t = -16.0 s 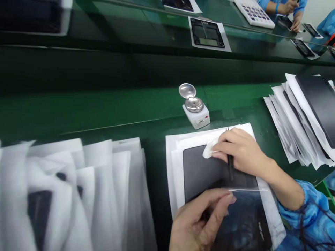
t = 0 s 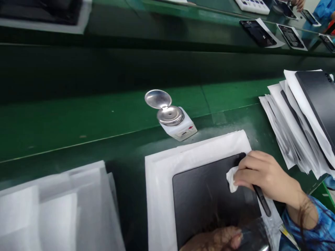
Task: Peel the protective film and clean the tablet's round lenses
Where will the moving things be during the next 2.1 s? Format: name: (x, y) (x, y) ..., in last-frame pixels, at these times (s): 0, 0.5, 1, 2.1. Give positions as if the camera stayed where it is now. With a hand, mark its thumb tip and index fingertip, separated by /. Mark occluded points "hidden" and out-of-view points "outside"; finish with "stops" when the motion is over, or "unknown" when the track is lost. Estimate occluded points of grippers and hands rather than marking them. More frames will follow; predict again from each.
white cleaning wipe: (232, 178) (237, 157) (210, 180) (213, 179)
black tweezers: (260, 194) (261, 168) (240, 187) (284, 197)
right hand: (241, 174)/(241, 180) (242, 157)/(241, 162) (218, 194)/(212, 183) (264, 219)/(273, 215)

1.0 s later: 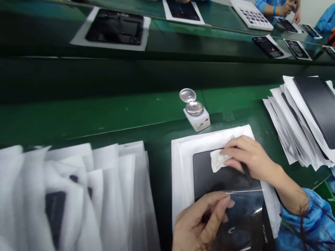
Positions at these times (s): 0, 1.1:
black tweezers: (243, 163) (279, 173)
right hand: (226, 165)/(221, 160) (262, 190)/(269, 187)

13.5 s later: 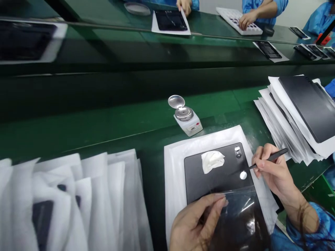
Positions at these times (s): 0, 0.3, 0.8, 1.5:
black tweezers: (268, 159) (266, 169) (264, 169) (228, 162)
small round lens film: (243, 175) (242, 190) (240, 190) (242, 194)
right hand: (257, 162)/(266, 163) (253, 178)/(263, 175) (252, 178)/(260, 176) (212, 164)/(214, 165)

